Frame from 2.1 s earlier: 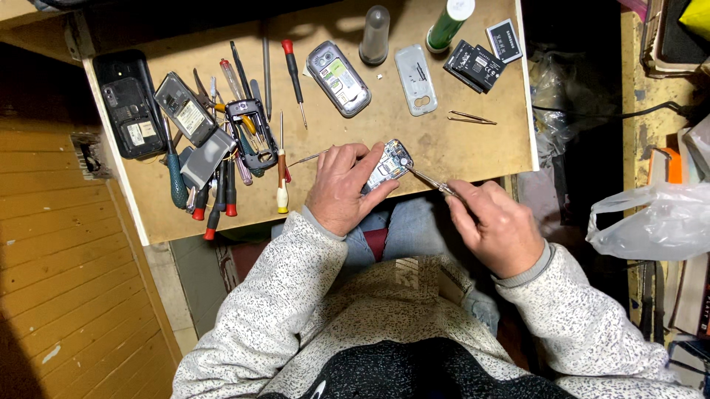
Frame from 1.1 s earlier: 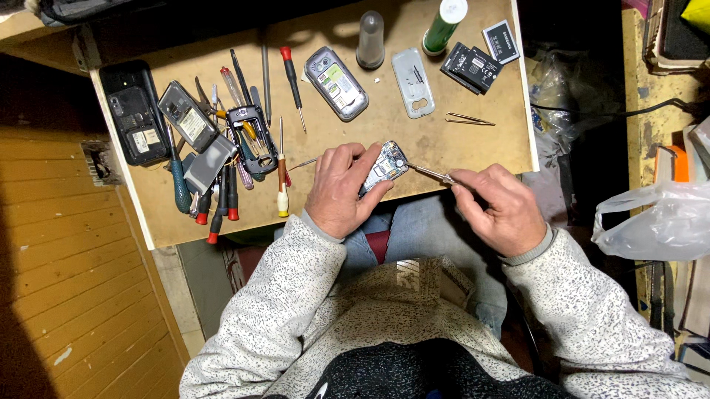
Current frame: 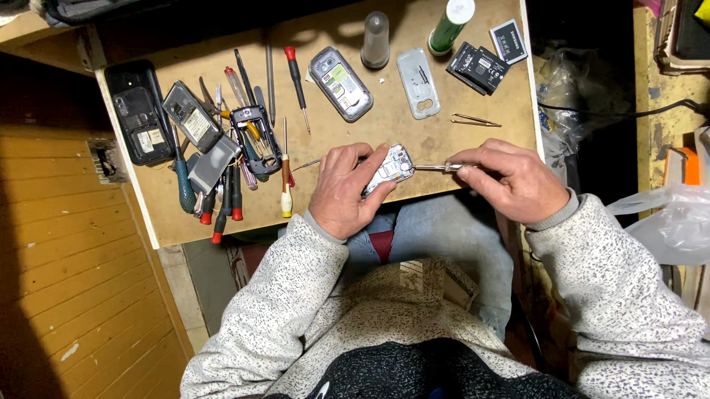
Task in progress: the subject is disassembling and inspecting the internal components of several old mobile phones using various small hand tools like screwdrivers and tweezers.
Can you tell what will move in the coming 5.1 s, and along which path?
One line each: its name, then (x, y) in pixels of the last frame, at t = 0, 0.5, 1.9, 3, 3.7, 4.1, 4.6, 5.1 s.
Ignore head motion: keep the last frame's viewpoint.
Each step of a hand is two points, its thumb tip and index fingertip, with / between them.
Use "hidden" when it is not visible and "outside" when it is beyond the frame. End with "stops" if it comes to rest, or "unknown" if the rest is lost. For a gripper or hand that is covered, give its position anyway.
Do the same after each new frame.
opened phone with exposed circuit board: (387, 168) (388, 167) (387, 169) (384, 169) (384, 169) (380, 169) (375, 169) (370, 164)
clear-handled metal screwdriver: (450, 167) (447, 169) (434, 189) (425, 194) (417, 195) (410, 193) (407, 193) (427, 190)
left hand: (395, 186)/(389, 150) (395, 185)/(388, 153) (395, 188)/(383, 152) (379, 197)/(374, 165) (377, 195)/(370, 161) (374, 210)/(360, 166) (363, 202)/(352, 169) (372, 201)/(347, 174)
right hand: (460, 172)/(450, 161) (459, 174)/(450, 162) (443, 194)/(434, 182) (436, 201)/(425, 188) (428, 201)/(417, 187) (421, 201)/(409, 185) (417, 202)/(406, 187) (422, 199)/(418, 177)

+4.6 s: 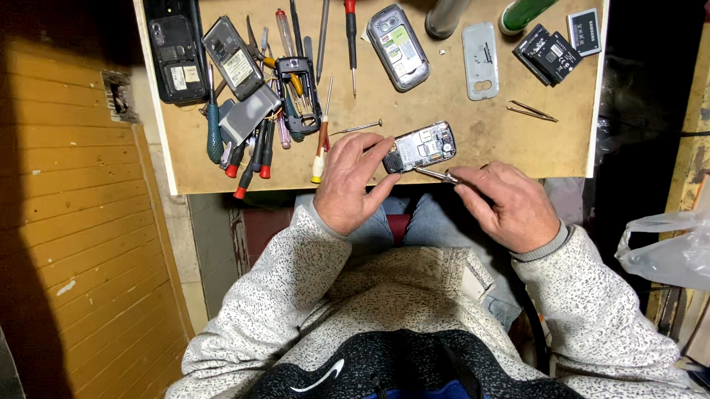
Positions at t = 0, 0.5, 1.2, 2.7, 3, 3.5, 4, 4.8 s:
opened phone with exposed circuit board: (419, 147) (416, 141) (411, 134) (425, 137) (426, 138) (428, 145) (430, 144) (432, 158)
clear-handled metal screwdriver: (449, 177) (474, 176) (402, 167) (460, 157) stops
left hand: (400, 180)/(395, 143) (410, 180)/(391, 147) (403, 175)/(391, 149) (414, 175)/(403, 138) (412, 175)/(404, 137) (407, 176)/(407, 136) stops
right hand: (457, 187)/(450, 170) (466, 185)/(467, 162) (408, 176)/(405, 160) (469, 158)/(465, 147) (466, 155)/(460, 143) (464, 159)/(460, 147) stops

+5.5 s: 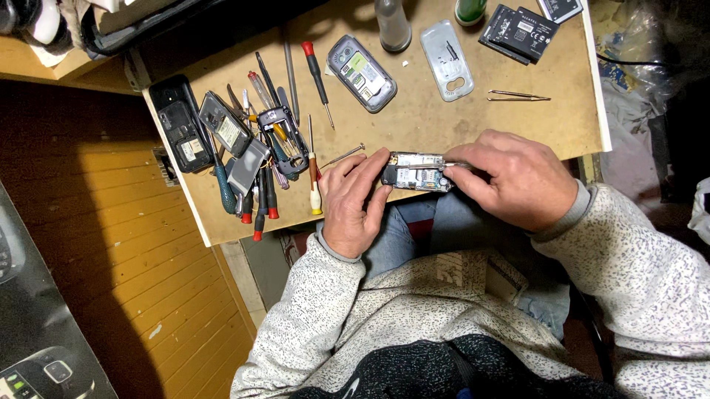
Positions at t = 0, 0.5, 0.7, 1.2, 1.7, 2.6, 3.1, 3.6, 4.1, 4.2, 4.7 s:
opened phone with exposed circuit board: (416, 172) (411, 170) (410, 170) (410, 169) (408, 164) (401, 165) (393, 160) (387, 163) (385, 164) stops
clear-handled metal screwdriver: (443, 165) (449, 156) (449, 157) (448, 159) (452, 153) (452, 151) (448, 149) (448, 152) (453, 142) stops
left hand: (391, 186)/(389, 153) (390, 185)/(384, 160) (382, 187)/(390, 167) (385, 186)/(392, 167) (381, 175)/(382, 158) (375, 160)/(378, 141) (422, 199)/(365, 127) (414, 194)/(358, 137) (416, 197)/(352, 132) (416, 198)/(349, 133) (415, 196)/(346, 134)
right hand: (452, 169)/(448, 158) (455, 158)/(449, 146) (452, 161)/(448, 147) (451, 159)/(447, 148) (457, 159)/(453, 144) (455, 154)/(451, 143) (448, 149)/(445, 139) (450, 156)/(442, 143) (451, 146)/(451, 132) stops

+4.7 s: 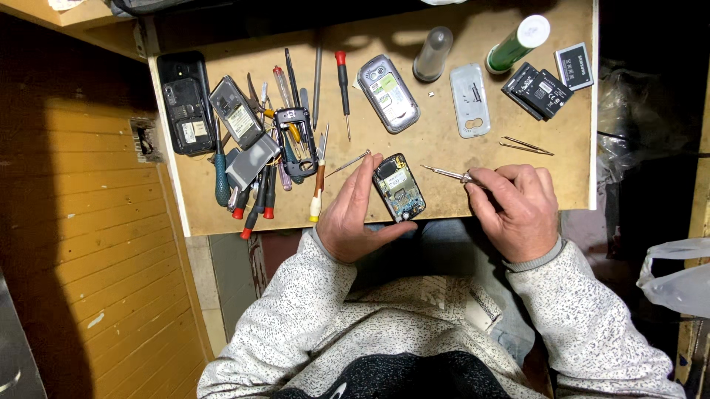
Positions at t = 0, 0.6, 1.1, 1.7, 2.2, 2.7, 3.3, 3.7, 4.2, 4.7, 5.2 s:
clear-handled metal screwdriver: (465, 177) (466, 178) (471, 178) (471, 177) (470, 186) (471, 186) (470, 185) (468, 186) (463, 183) (458, 183) (452, 193)
left hand: (424, 222)/(373, 152) (420, 221)/(384, 156) (418, 224)/(391, 154) (421, 225)/(400, 161) (416, 215)/(401, 163) (412, 212)/(397, 167) (400, 203)/(388, 168) (392, 207)/(385, 169) (394, 206)/(385, 169) (392, 207)/(382, 172) (395, 207)/(380, 173)
right hand: (464, 181)/(465, 166) (466, 181)/(468, 166) (468, 180)/(470, 165) (470, 180)/(470, 167) (469, 183)/(471, 177) (470, 183)/(473, 176) (470, 178)/(472, 174) (469, 180)/(471, 174) (462, 181)/(462, 172) (456, 181)/(458, 173) (452, 187)/(452, 182)

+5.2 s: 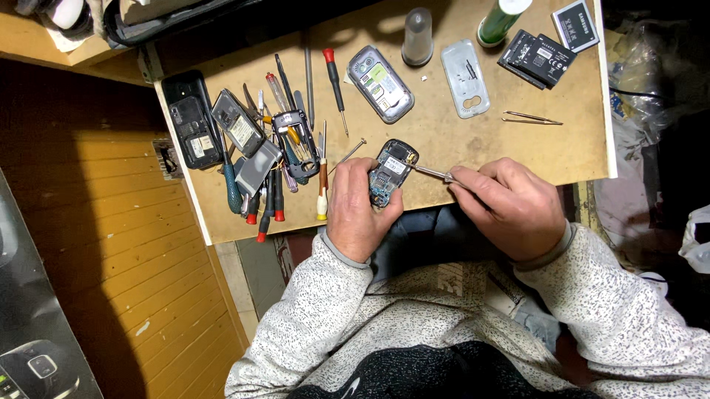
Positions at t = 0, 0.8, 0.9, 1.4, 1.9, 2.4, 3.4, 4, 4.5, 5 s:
clear-handled metal screwdriver: (448, 177) (436, 182) (435, 183) (455, 153) (447, 152) (439, 145) (437, 140) (438, 138) (451, 134) (463, 160)
left hand: (399, 197)/(379, 165) (398, 190)/(390, 167) (398, 190)/(391, 167) (395, 189)/(399, 174) (392, 191)/(398, 174) (389, 190)/(398, 171) (388, 185)/(397, 167) (396, 188)/(394, 163) (395, 188)/(393, 167) (396, 183)/(397, 172)
right hand: (448, 171)/(446, 166) (435, 181)/(432, 172) (434, 186)/(432, 171) (462, 147)/(457, 144) (466, 148)/(455, 142) (458, 144)/(454, 134) (446, 139)/(462, 132) (446, 135)/(463, 132) (469, 144)/(466, 132) (472, 160)/(468, 148)

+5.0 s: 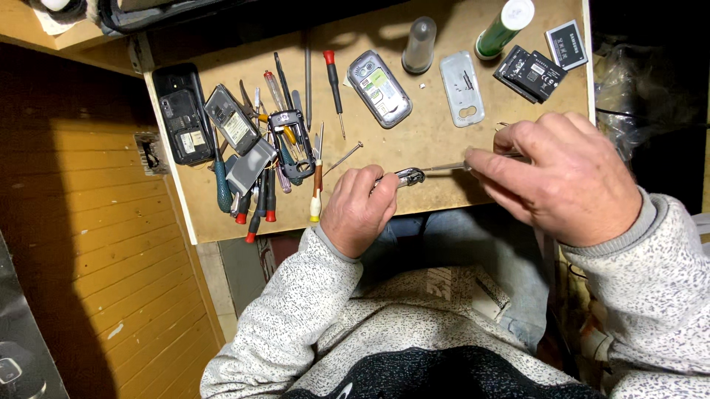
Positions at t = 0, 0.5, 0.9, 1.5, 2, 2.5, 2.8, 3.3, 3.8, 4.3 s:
clear-handled metal screwdriver: (466, 165) (466, 173) (453, 155) (461, 158) (462, 165) (456, 156) (438, 170) (459, 159) (460, 165) (456, 172)
left hand: (397, 186)/(398, 175) (394, 186)/(398, 174) (392, 184)/(396, 170) (396, 189)/(392, 163) (396, 191)/(391, 162) (393, 194)/(387, 162) (394, 192)/(387, 160) (398, 192)/(392, 161) (408, 191)/(389, 160) (409, 194)/(387, 163)
right hand: (474, 166)/(471, 154) (465, 183)/(452, 163) (460, 158)/(479, 154) (471, 164)/(468, 151) (464, 170)/(464, 157) (458, 161)/(470, 158) (443, 180)/(443, 176) (467, 157)/(470, 147) (471, 171)/(467, 162) (460, 176)/(461, 167)

